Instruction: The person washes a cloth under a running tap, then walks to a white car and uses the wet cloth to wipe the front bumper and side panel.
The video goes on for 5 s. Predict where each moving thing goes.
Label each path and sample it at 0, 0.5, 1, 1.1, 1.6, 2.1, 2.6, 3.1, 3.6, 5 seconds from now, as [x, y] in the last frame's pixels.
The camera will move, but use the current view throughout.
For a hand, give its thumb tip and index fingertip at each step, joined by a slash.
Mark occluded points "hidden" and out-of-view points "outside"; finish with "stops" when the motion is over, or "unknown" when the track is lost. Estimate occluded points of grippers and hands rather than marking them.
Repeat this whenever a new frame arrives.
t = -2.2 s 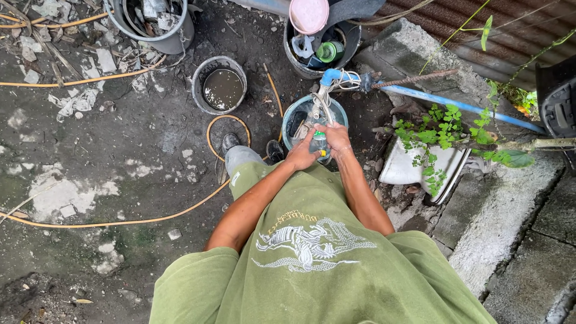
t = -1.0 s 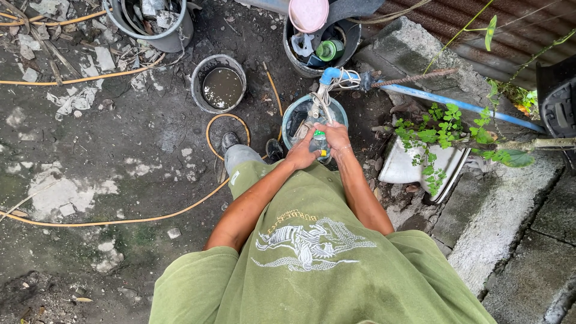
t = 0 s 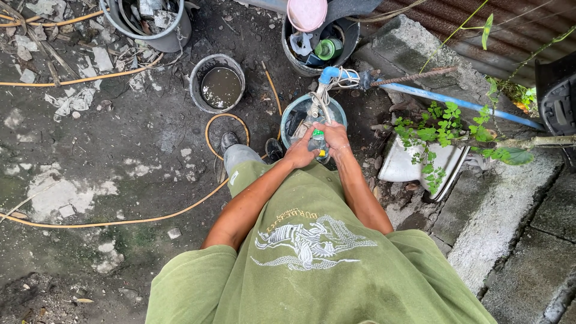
blue plastic bucket: [313, 125] [313, 124] [312, 123] [312, 124] [311, 123] [304, 120] [294, 115] [287, 111] [243, 121] outside
plastic bottle with green label and yellow cap: [318, 136] [318, 136] [317, 136] [318, 137] hidden hidden hidden hidden [254, 131] outside
left hand: [320, 152]/[312, 123] [320, 152]/[313, 123] [320, 150]/[314, 124] [317, 146]/[314, 129] [321, 114]/[328, 122] [315, 108]/[317, 120] [304, 105]/[309, 116] [297, 101]/[303, 111] [239, 105]/[250, 113] outside
right hand: [315, 123]/[318, 124] [315, 123]/[319, 125] [315, 122]/[318, 123] [314, 123]/[318, 124] [327, 115]/[317, 120] [321, 112]/[323, 114] [314, 107]/[315, 120] [320, 108]/[317, 113] [296, 129]/[295, 136] outside

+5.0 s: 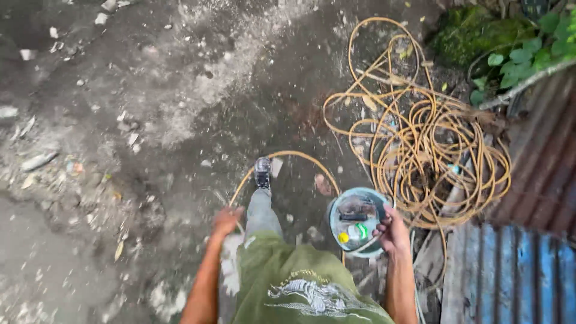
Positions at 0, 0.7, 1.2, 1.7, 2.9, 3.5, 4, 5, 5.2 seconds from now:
blue plastic bucket: [360, 222] [367, 36] outside outside outside outside outside outside outside
plastic bottle with green label and yellow cap: [359, 232] [362, 41] outside hidden outside outside outside outside outside
left hand: [243, 209]/[233, 207] outside outside outside outside outside outside outside outside
right hand: [387, 206]/[390, 217] [385, 23]/[382, 22] outside outside outside outside outside outside outside

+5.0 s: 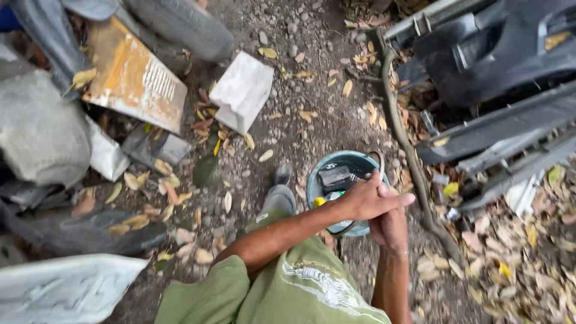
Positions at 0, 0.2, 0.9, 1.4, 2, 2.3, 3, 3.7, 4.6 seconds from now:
blue plastic bucket: [347, 193] [352, 110] outside outside outside outside outside outside outside
plastic bottle with green label and yellow cap: [333, 198] [316, 129] outside outside outside outside outside outside outside
left hand: [406, 202]/[369, 170] [405, 90]/[376, 91] outside outside outside outside outside outside outside
right hand: [383, 188]/[367, 178] [388, 89]/[375, 90] outside outside outside outside outside outside outside

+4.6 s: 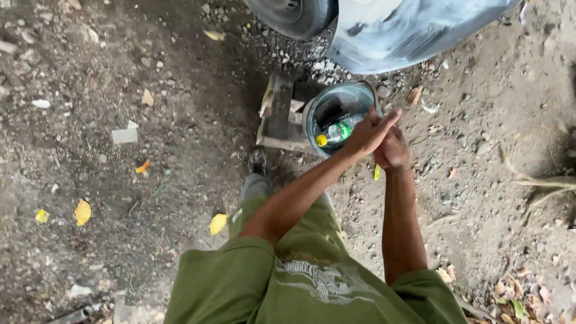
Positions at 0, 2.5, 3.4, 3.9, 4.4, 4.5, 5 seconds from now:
plastic bottle with green label and yellow cap: [340, 131] [350, 116] stops
black sanding block: hidden hidden hidden [330, 115] [328, 128] [334, 123] [330, 133]
left hand: [395, 115]/[384, 137] outside [312, 88]/[309, 87] [328, 106]/[315, 96] [318, 120]/[316, 108] [320, 118]/[318, 106] [321, 120]/[322, 113]
right hand: [380, 123]/[372, 131] [299, 102]/[307, 109] [338, 106]/[340, 112] [323, 117]/[340, 107] [317, 128]/[340, 121] [320, 130]/[344, 124] [336, 134]/[343, 129]

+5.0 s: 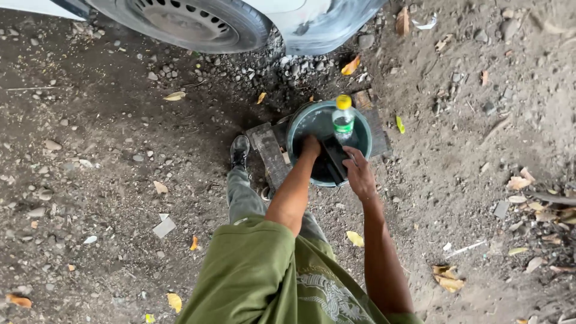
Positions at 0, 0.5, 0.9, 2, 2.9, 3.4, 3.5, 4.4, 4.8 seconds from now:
black sanding block: [335, 159] [350, 152] [361, 157] [353, 161] [314, 148] [262, 97] [238, 62] outside outside
dark gray sandpaper sheet: hidden [326, 143] [324, 140] [331, 133] [313, 134] [267, 81] [242, 46] outside outside
left hand: [319, 130]/[316, 120] [318, 144]/[317, 125] [317, 139]/[320, 124] [326, 130]/[327, 121] [294, 157]/[311, 138] [244, 108]/[261, 86] [224, 68]/[239, 55] outside outside
right hand: [342, 160]/[346, 146] [350, 158]/[354, 156] [356, 162]/[368, 152] [354, 176]/[363, 165] [299, 154]/[322, 158] [248, 99]/[274, 91] [222, 66]/[249, 55] outside outside

